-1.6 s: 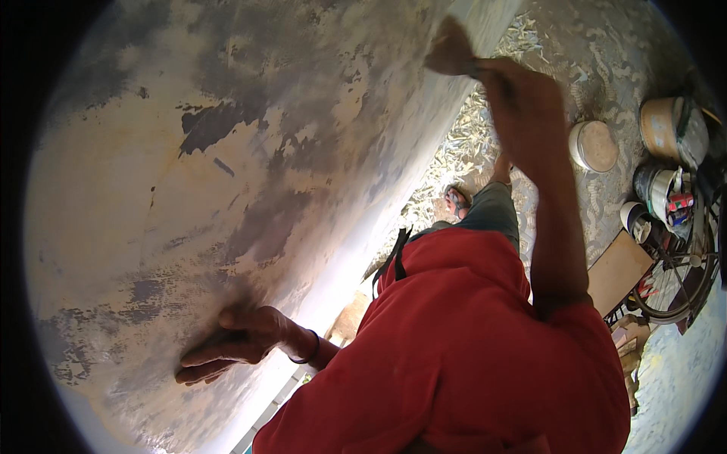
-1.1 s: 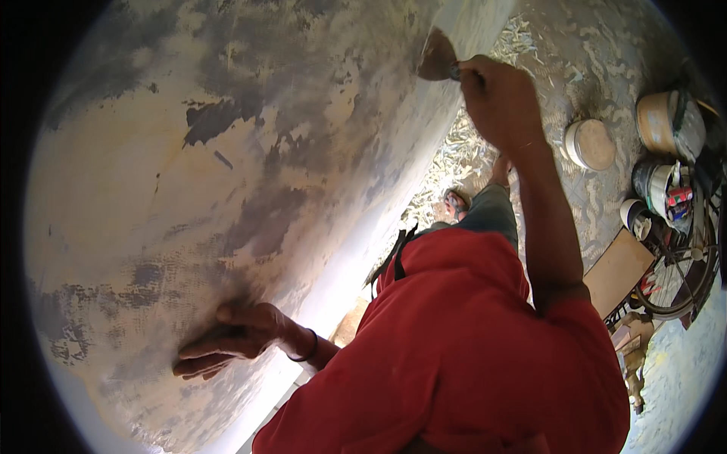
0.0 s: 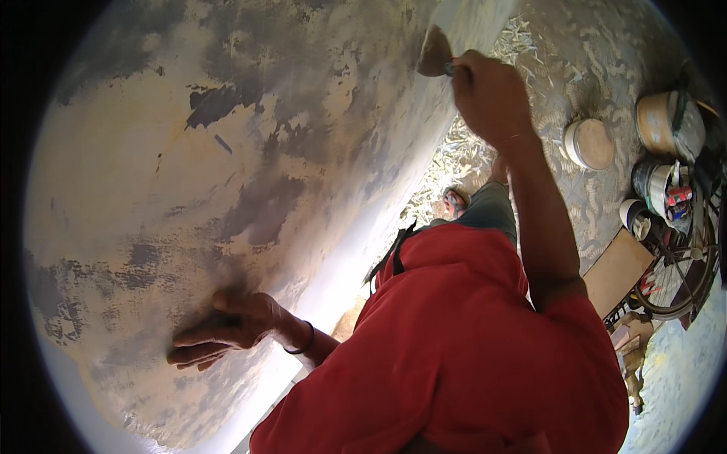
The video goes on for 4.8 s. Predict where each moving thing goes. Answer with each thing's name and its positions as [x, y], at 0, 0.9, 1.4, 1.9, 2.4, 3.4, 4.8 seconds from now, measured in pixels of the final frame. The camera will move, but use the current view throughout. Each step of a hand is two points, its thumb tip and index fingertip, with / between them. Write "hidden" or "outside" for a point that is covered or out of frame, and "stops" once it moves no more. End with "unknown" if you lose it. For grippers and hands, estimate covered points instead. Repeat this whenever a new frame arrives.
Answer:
metal paint scraper with dark handle: [438, 59] [451, 42] [435, 49] [447, 46] [455, 58] [435, 84] [431, 81]
right hand: [455, 67]/[457, 68] [472, 59]/[468, 58] [452, 66]/[459, 65] [475, 61]/[474, 63] [479, 67]/[479, 68] [451, 101]/[451, 95] [452, 103]/[454, 96]

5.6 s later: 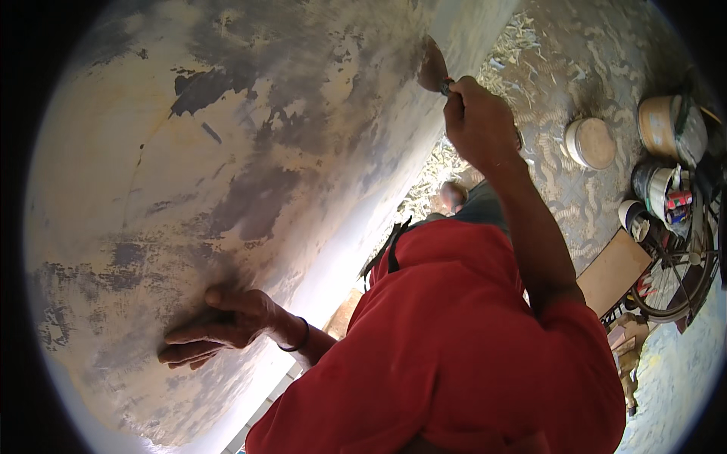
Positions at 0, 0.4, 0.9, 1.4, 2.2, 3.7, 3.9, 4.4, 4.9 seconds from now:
metal paint scraper with dark handle: [436, 73] [437, 70] [438, 69] [438, 69] [437, 69] [435, 78] [447, 78] [446, 85] [432, 88]
right hand: [453, 95]/[457, 90] [451, 90]/[455, 84] [452, 89]/[456, 82] [456, 90]/[455, 79] [454, 92]/[454, 80] [450, 101]/[451, 89] [462, 101]/[461, 92] [464, 114]/[461, 99] [452, 115]/[453, 101]

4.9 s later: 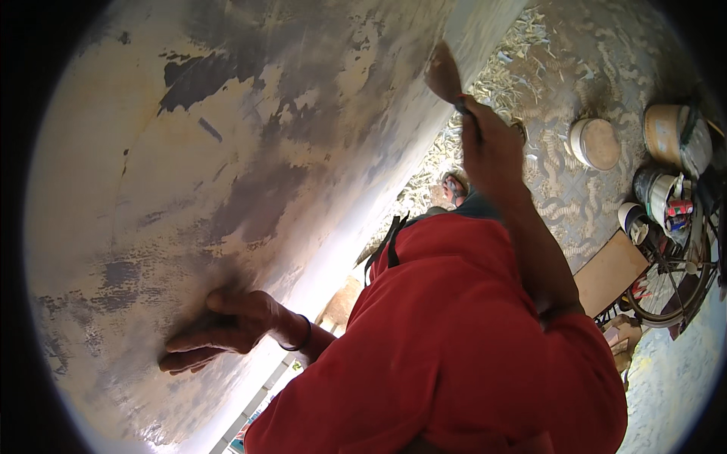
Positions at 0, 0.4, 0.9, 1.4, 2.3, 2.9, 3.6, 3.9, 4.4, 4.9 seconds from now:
metal paint scraper with dark handle: [448, 82] [444, 81] [460, 78] [454, 68] [454, 68] [449, 97] [447, 96] [439, 93] [449, 96] [444, 102]
right hand: [467, 112]/[468, 97] [464, 111]/[465, 99] [477, 112]/[475, 96] [467, 90]/[467, 78] [473, 90]/[473, 83] [463, 123]/[463, 110] [461, 120]/[462, 111] [452, 113]/[455, 105] [463, 114]/[465, 110] [458, 127]/[458, 114]

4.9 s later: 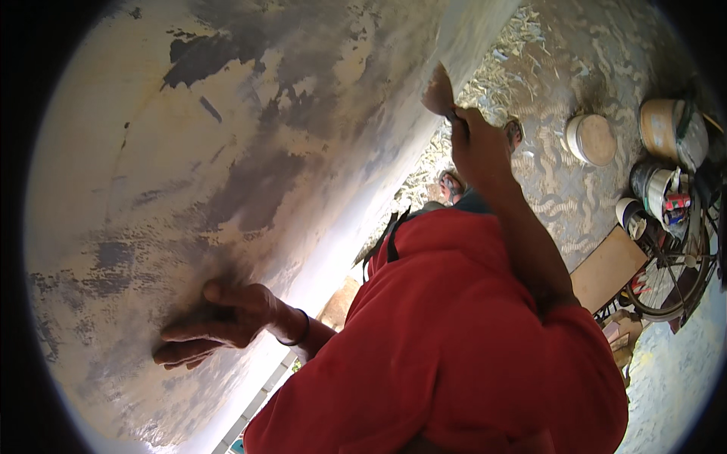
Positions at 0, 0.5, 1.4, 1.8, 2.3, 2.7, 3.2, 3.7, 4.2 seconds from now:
right hand: [456, 124]/[456, 111] [465, 124]/[469, 119] [444, 111]/[436, 99] [446, 119]/[437, 104] [449, 116]/[439, 105] [453, 110]/[442, 100] [456, 115]/[445, 102] [447, 102]/[435, 102] [457, 127]/[447, 115]

